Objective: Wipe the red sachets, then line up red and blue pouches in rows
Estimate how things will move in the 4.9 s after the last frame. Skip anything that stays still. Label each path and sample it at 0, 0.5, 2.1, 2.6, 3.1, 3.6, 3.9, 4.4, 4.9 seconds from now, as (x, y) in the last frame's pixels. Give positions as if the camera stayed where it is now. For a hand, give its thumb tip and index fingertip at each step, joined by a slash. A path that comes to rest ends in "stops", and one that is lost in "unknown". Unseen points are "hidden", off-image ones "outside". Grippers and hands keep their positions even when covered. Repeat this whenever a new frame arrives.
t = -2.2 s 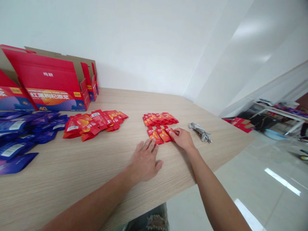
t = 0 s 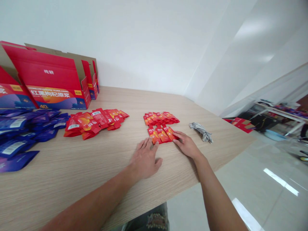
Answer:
red sachet: hidden hidden (95, 117) (109, 126) (105, 151) (124, 142) (181, 129) (178, 132) (177, 132)
right hand: (173, 139)/(170, 134) (172, 139)/(170, 135) (101, 129)/(87, 123) (103, 108)/(100, 106) (97, 162)/(105, 142) (128, 147)/(129, 142) (179, 129)/(182, 131) (178, 131)/(180, 133) (179, 131)/(180, 130)

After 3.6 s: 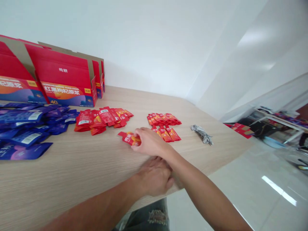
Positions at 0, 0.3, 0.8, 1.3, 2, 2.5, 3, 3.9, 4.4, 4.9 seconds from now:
red sachet: (130, 139) (184, 130) (180, 133) stops
red sachet: hidden hidden hidden hidden (107, 118) (118, 113) (128, 157) (186, 130) (186, 133) hidden
left hand: (175, 180)/(175, 165) (175, 180)/(173, 166) (174, 179)/(173, 166) (175, 179)/(173, 166) (175, 179)/(178, 171) (177, 181)/(177, 168) (175, 182)/(178, 170) (175, 179)/(173, 167) stops
right hand: (134, 144)/(136, 139) (181, 130)/(185, 132) (180, 132)/(182, 134) (181, 132)/(182, 131) (114, 128)/(105, 119) (123, 108)/(120, 111) (119, 144)/(126, 137) (184, 129)/(187, 129) (191, 132)/(188, 131) unknown

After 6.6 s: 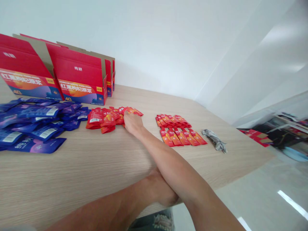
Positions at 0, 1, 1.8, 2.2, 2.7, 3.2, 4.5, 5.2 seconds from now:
red sachet: (128, 113) (140, 129) (172, 134) (171, 134) (171, 134) hidden (171, 136) (171, 136)
red sachet: hidden (131, 118) (131, 118) (131, 118) (131, 118) (131, 118) (127, 136) (184, 127)
left hand: (186, 194)/(188, 187) (189, 192)/(191, 180) (186, 188)/(182, 175) (187, 187)/(182, 176) (187, 187)/(182, 175) (188, 189)/(182, 177) (188, 190)/(190, 175) (186, 188)/(184, 175)
right hand: (128, 121)/(125, 116) (141, 133)/(144, 130) (170, 135)/(175, 134) (169, 135)/(174, 134) (167, 134)/(173, 135) (144, 129)/(146, 125) (122, 141)/(131, 131) (181, 131)/(186, 125)

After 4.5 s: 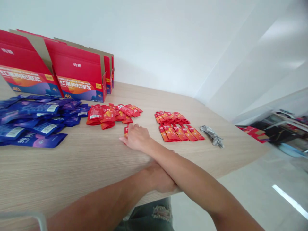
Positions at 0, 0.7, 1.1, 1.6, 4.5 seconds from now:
red sachet: (127, 132) (182, 123) (178, 128) stops
right hand: (122, 136)/(131, 127) (179, 126)/(184, 121) (177, 130)/(182, 128) (177, 127)/(181, 127) (119, 154)/(125, 138)

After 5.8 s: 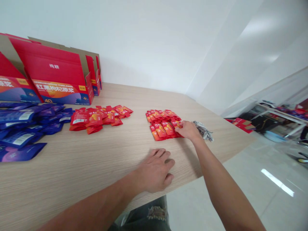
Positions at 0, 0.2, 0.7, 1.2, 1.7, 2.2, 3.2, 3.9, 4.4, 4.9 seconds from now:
red sachet: hidden hidden hidden hidden hidden hidden (121, 111) (121, 111) (121, 111) (134, 119)
left hand: (173, 177)/(172, 166) (173, 177)/(172, 166) (174, 177)/(172, 166) (174, 177)/(172, 166) (174, 177)/(172, 166) (173, 177)/(173, 166) (174, 177)/(173, 166) (175, 178)/(170, 168) (172, 179)/(175, 171) (151, 141)/(157, 130)
right hand: (177, 128)/(178, 128) (176, 129)/(178, 129) (178, 128)/(180, 125) (183, 133)/(185, 124) (196, 137)/(193, 127) (194, 135)/(190, 130) (189, 134)/(189, 130) (139, 121)/(138, 115) (127, 117)/(124, 116) (145, 111)/(142, 110)

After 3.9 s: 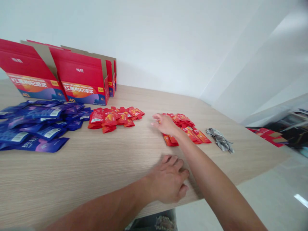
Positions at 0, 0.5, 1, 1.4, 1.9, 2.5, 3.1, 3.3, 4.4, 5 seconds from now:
red sachet: (134, 113) (134, 112) (148, 122) (147, 139) (146, 139) (157, 141) (201, 131) (199, 131) hidden (197, 133)
left hand: (189, 189)/(183, 177) (186, 191)/(189, 181) (165, 146)/(172, 136) (149, 124)/(148, 128) (149, 124)/(145, 126) (152, 130)/(150, 135) (163, 148)/(166, 147) (164, 148)/(166, 148) (164, 151)/(169, 151) (127, 125)/(130, 122)
right hand: (152, 124)/(151, 117) (140, 119)/(136, 117) (159, 115)/(156, 113) (149, 126)/(150, 120) (150, 131)/(151, 124) (150, 144)/(153, 137) (195, 129)/(198, 130) (193, 131)/(197, 133) (168, 123)/(170, 120) (126, 123)/(125, 124)

